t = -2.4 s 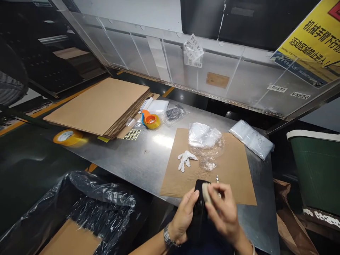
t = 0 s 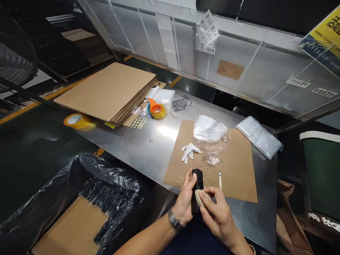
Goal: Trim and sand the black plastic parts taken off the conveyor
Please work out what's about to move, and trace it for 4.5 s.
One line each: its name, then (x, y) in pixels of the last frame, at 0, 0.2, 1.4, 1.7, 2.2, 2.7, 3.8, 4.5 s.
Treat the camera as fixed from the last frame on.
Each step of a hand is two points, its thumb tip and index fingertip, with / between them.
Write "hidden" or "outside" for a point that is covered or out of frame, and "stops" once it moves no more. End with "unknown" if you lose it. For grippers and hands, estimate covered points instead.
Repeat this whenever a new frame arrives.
black plastic housing: (197, 188) (194, 189) (205, 194) (206, 199) (206, 199) (207, 199) (192, 183) (187, 181)
beige sanding sponge: (200, 199) (200, 213) (215, 175) stops
cream utility knife: (220, 181) (220, 181) (220, 181) (220, 181) (220, 181) (220, 181) (220, 178) (211, 206)
left hand: (197, 173)/(197, 169) (199, 176)/(194, 166) (209, 203)/(205, 182) (210, 206)/(208, 185) (211, 208)/(208, 187) (211, 208)/(208, 186) (186, 167)/(199, 173) (177, 167)/(191, 170)
right hand: (205, 213)/(198, 197) (206, 225)/(196, 208) (213, 200)/(210, 189) (214, 204)/(212, 195) (214, 204)/(213, 199) (214, 202)/(213, 202) (221, 185)/(220, 185) (214, 215)/(210, 203)

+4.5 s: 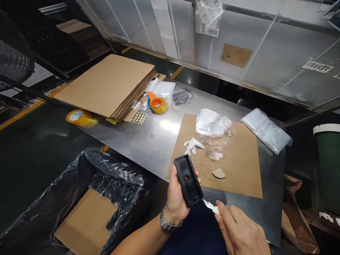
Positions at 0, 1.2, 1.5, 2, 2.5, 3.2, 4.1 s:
cream utility knife: (214, 208) (211, 208) (210, 209) (210, 211) (211, 211) (216, 208) (224, 217)
left hand: (177, 165)/(193, 169) (178, 166)/(196, 172) (177, 166)/(195, 171) (176, 168)/(195, 172) (179, 167)/(195, 173) (185, 166)/(199, 177) (181, 164)/(197, 173)
right hand: (218, 218)/(213, 204) (217, 217)/(215, 203) (217, 219)/(215, 204) (217, 220)/(215, 207) (218, 221)/(216, 207) (223, 217)/(218, 204) (220, 202)/(212, 210)

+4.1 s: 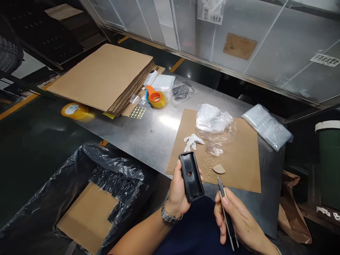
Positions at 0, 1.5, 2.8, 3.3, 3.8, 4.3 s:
black plastic housing: (191, 176) (187, 175) (173, 174) (170, 177) (168, 179) (171, 178)
cream utility knife: (227, 213) (199, 213) (196, 201) (192, 202) (192, 205) (192, 205)
left hand: (182, 160)/(198, 169) (175, 162)/(194, 165) (154, 172)/(172, 155) (149, 179)/(166, 158) (148, 184)/(165, 160) (151, 178)/(168, 159)
right hand: (222, 198)/(214, 206) (199, 210)/(200, 229) (205, 210)/(201, 198) (204, 211)/(198, 198) (206, 215)/(198, 202) (206, 215)/(198, 201)

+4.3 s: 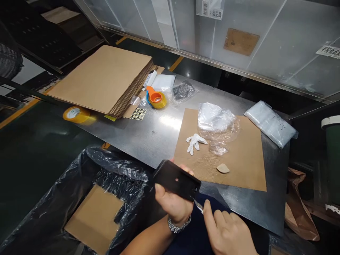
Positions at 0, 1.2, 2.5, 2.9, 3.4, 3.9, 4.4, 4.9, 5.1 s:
black plastic housing: (177, 181) (207, 186) (219, 213) (219, 216) (217, 210) (215, 201) (224, 192) (229, 195) (229, 195)
cream utility knife: (201, 210) (238, 173) (257, 184) stops
left hand: (156, 182)/(173, 161) (201, 170)/(215, 178) (217, 188)/(232, 212) (217, 188)/(231, 211) (214, 187)/(230, 203) (213, 183)/(224, 186) (224, 202)/(223, 177) (223, 213)/(229, 186) (223, 213)/(229, 187)
right hand: (214, 218)/(206, 203) (236, 174)/(238, 170) (224, 184)/(217, 179) (229, 177)/(221, 174) (225, 184)/(217, 181) (222, 190)/(220, 173) (229, 179)/(224, 167) (231, 176)/(229, 170) (230, 177)/(230, 170)

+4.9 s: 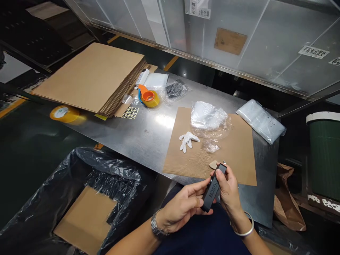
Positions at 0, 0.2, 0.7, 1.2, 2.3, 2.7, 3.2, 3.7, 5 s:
black plastic housing: (214, 188) (213, 188) (212, 190) (213, 189) (199, 160) (198, 159) (198, 159) (198, 159) (198, 178)
small clear plastic bag: hidden hidden hidden hidden (209, 124) (209, 127) (203, 140) (197, 150) (187, 157)
left hand: (206, 204)/(214, 179) (207, 204)/(214, 180) (208, 200)/(214, 183) (209, 200)/(212, 182) (197, 165)/(194, 160) (195, 150)/(195, 147) (197, 139)/(199, 139) (195, 149)/(194, 148) (186, 158)/(188, 159)
right hand: (217, 170)/(217, 165) (216, 171)/(217, 165) (214, 174)/(217, 167) (221, 169)/(213, 165) (208, 119)/(209, 119) (210, 124)/(209, 124) (208, 143)/(209, 138) (204, 151)/(208, 154) (204, 178)/(201, 178)

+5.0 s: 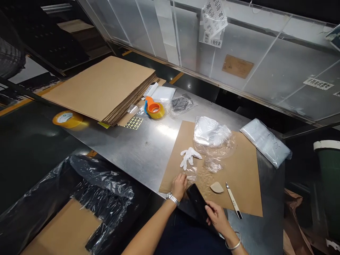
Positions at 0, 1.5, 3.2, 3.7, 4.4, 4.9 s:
black plastic housing: (199, 203) (133, 230) hidden hidden hidden hidden
small clear plastic bag: (188, 176) (130, 237) hidden hidden hidden hidden
black plastic housing: hidden hidden hidden outside (246, 219) (206, 223)
left hand: (187, 178)/(188, 179) (113, 220)/(130, 212) unknown
right hand: (206, 205)/(202, 204) (131, 227)/(137, 234) (213, 200)/(214, 190) outside (250, 236)/(253, 210) (217, 194)/(212, 185)

